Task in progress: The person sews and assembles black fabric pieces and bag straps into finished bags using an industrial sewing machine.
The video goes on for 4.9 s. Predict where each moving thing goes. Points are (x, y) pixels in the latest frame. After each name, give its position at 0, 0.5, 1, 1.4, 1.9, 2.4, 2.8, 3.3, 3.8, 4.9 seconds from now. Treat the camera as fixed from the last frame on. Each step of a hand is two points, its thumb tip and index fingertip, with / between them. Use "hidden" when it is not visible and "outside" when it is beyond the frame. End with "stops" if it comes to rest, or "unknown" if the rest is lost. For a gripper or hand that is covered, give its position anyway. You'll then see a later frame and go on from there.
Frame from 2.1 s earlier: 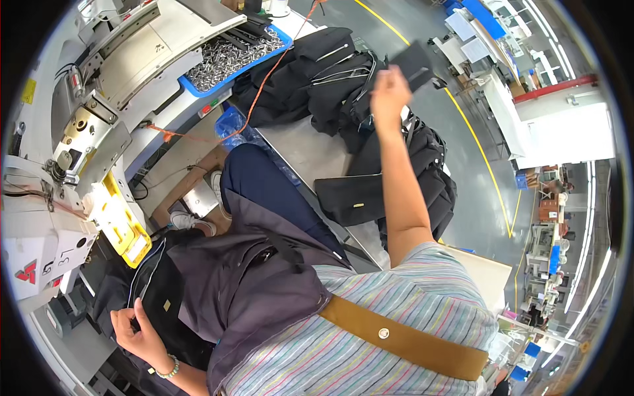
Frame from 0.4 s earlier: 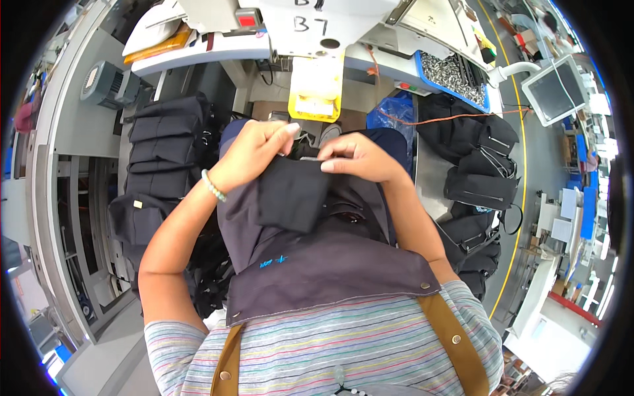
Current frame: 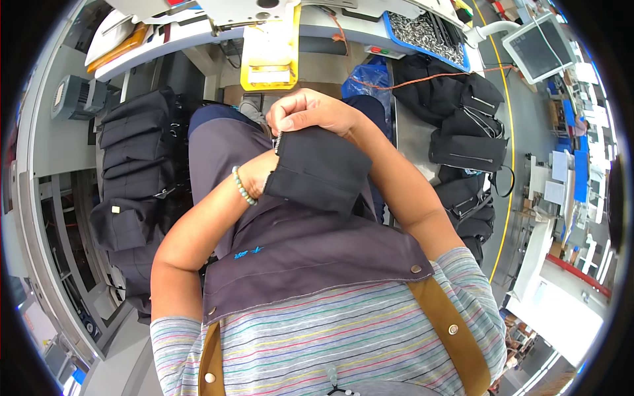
black zippered fabric pouch: (319, 170) (333, 181) (286, 167) (259, 196) (252, 165) (269, 168) (270, 165) (283, 179) (296, 186) (287, 191)
small metal ring: hidden hidden hidden hidden hidden hidden hidden (420, 46) (302, 120) (286, 105)
short black strap: hidden hidden hidden hidden hidden hidden hidden hidden (313, 131) (315, 101)
left hand: (311, 167)/(338, 161) (307, 179)/(332, 173) (269, 139)/(274, 140) (280, 156)/(270, 157) (226, 113)/(211, 133) (245, 121)/(230, 142) (242, 118)/(229, 137) (267, 116)/(270, 118) (294, 118)/(297, 127) (279, 102)/(289, 112)
right hand: (279, 132)/(284, 139) (279, 139)/(284, 146) (300, 125)/(292, 132) (284, 197)/(283, 194) (375, 66)/(367, 63) (437, 31)/(439, 24) (430, 41)/(428, 40) (424, 50)/(424, 47) (317, 121)/(313, 100) (327, 99)/(321, 104)

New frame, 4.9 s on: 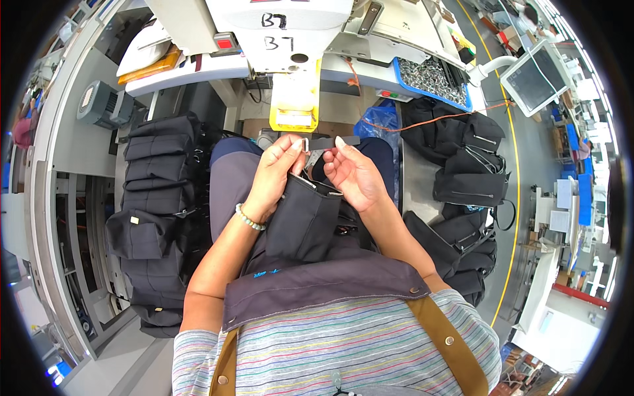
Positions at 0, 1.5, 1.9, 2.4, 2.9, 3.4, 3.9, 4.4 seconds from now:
black zippered fabric pouch: (304, 220) (263, 162) (254, 168) (266, 197) stops
left hand: (299, 142)/(307, 151) (268, 90)/(261, 106) (260, 102)/(253, 116) (294, 159)/(291, 125) (298, 146)/(295, 116) (297, 143)/(294, 118) (301, 147)/(295, 119) (316, 154)/(306, 121)
right hand: (341, 141)/(335, 145) (323, 41)/(326, 46) (323, 57)/(304, 46) (320, 62)/(304, 47) (321, 64)/(310, 52) (326, 69)/(319, 54) (326, 109)/(313, 98) (320, 124)/(308, 112)

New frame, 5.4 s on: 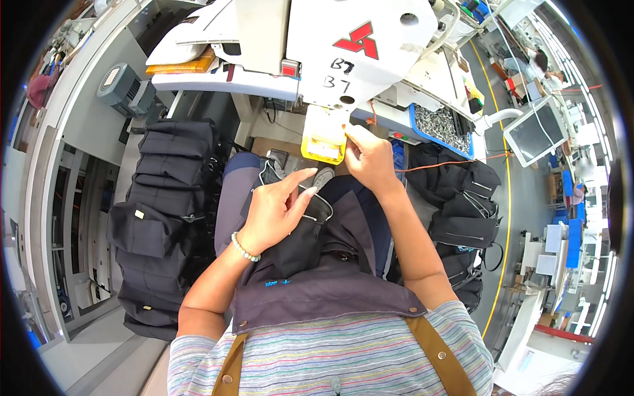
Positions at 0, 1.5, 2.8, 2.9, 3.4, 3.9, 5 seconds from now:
black zippered fabric pouch: (294, 236) (353, 240) (318, 232) (320, 233) (314, 223) (313, 187) (312, 170)
left hand: (309, 191)/(313, 171) (338, 246)/(358, 234) (320, 208)/(319, 202) (320, 211)/(320, 203) (308, 188)/(306, 190) (302, 142)/(300, 139) (295, 124)/(291, 126)
right hand: (350, 146)/(343, 127) (318, 194)/(326, 204) (329, 195)/(329, 198) (329, 195)/(328, 198) (338, 190)/(340, 195) (349, 150)/(346, 158) (352, 123)/(348, 127)

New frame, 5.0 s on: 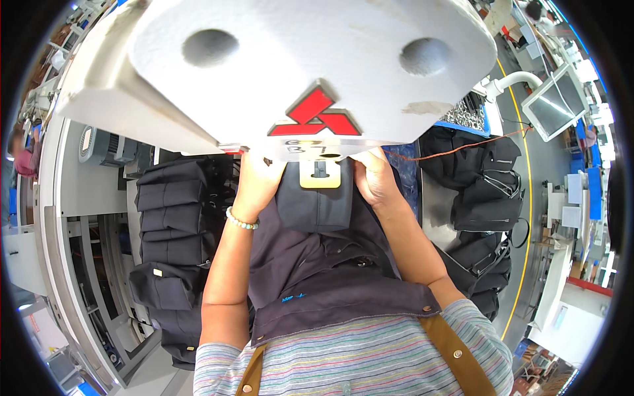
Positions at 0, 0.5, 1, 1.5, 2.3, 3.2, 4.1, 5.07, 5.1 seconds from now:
black zippered fabric pouch: (316, 193) (315, 194) (320, 193) (321, 190) (319, 191) (320, 191) (318, 191) (337, 184) (344, 184)
left hand: (282, 156)/(279, 158) (281, 153)/(279, 148) (289, 168)/(286, 160) (327, 200)/(309, 166) (324, 199)/(307, 160) (329, 199)/(296, 153) (286, 207)/(275, 174) (326, 193)/(329, 164) (328, 191)/(330, 163)
right hand: (348, 145)/(343, 151) (346, 143)/(340, 148) (348, 146)/(343, 155) (346, 143)/(342, 149) (346, 141)/(340, 143) (346, 141)/(341, 145) (396, 245)/(396, 244) (442, 332)/(447, 331) (440, 332)/(443, 333)

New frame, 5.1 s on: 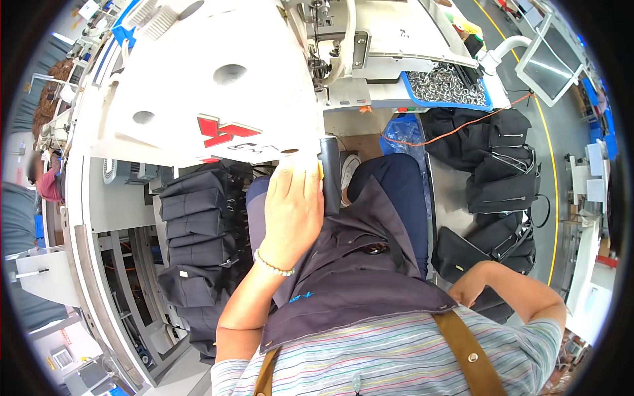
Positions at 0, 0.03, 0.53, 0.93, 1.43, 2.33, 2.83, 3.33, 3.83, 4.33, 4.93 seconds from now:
black zippered fabric pouch: (329, 176) (335, 176) (326, 181) (321, 183) (317, 184) (311, 189) (311, 189) (316, 201) (309, 191) (318, 196) (306, 183)
left hand: (319, 186)/(318, 158) (321, 184)/(319, 157) (301, 191)/(301, 170) (312, 185)/(293, 159) (318, 184)/(295, 152) (292, 191)/(280, 169) (292, 204)/(291, 189) (317, 208)/(308, 182) (289, 200)/(282, 181) (312, 197)/(305, 174) (324, 198)/(320, 170)
right hand: (457, 321)/(462, 321) (454, 322)/(458, 322) (373, 206)/(370, 207) (341, 137)/(342, 134) (333, 137)/(332, 138) (330, 116)/(322, 100) (317, 113)/(315, 95) (320, 172)/(312, 154) (317, 138)/(337, 135) (315, 137)/(324, 128) (313, 133)/(309, 115)

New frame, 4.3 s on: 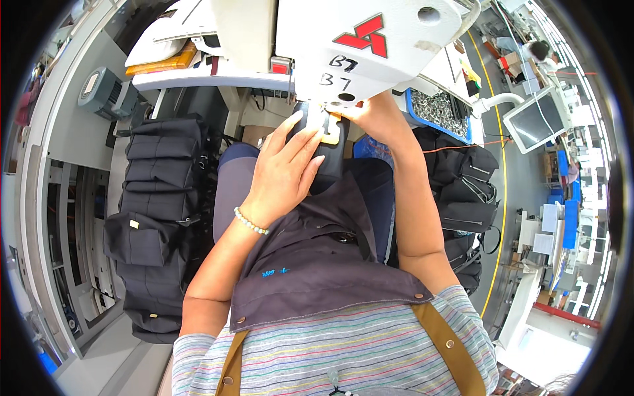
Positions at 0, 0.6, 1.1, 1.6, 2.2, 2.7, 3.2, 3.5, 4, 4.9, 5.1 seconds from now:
black zippered fabric pouch: (327, 156) (318, 141) (313, 140) (323, 150) (334, 148) (334, 149) (327, 140) (322, 139) stops
left hand: (316, 159)/(318, 134) (327, 163)/(333, 134) (329, 161)/(333, 137) (290, 145)/(302, 119) (324, 152)/(331, 132) (323, 155)/(331, 135) (312, 136)/(321, 122) (293, 125)/(297, 116) (291, 116)/(304, 109) (328, 166)/(331, 138) (333, 181)/(338, 154)
right hand: (332, 107)/(339, 104) (334, 102)/(333, 87) (330, 105)/(326, 88) (339, 113)/(351, 117) (333, 118)/(343, 116) (338, 121)/(347, 124) (337, 100)/(329, 85) (338, 94)/(331, 74) (340, 93)/(334, 86) (338, 110)/(335, 110) (337, 110)/(336, 111)

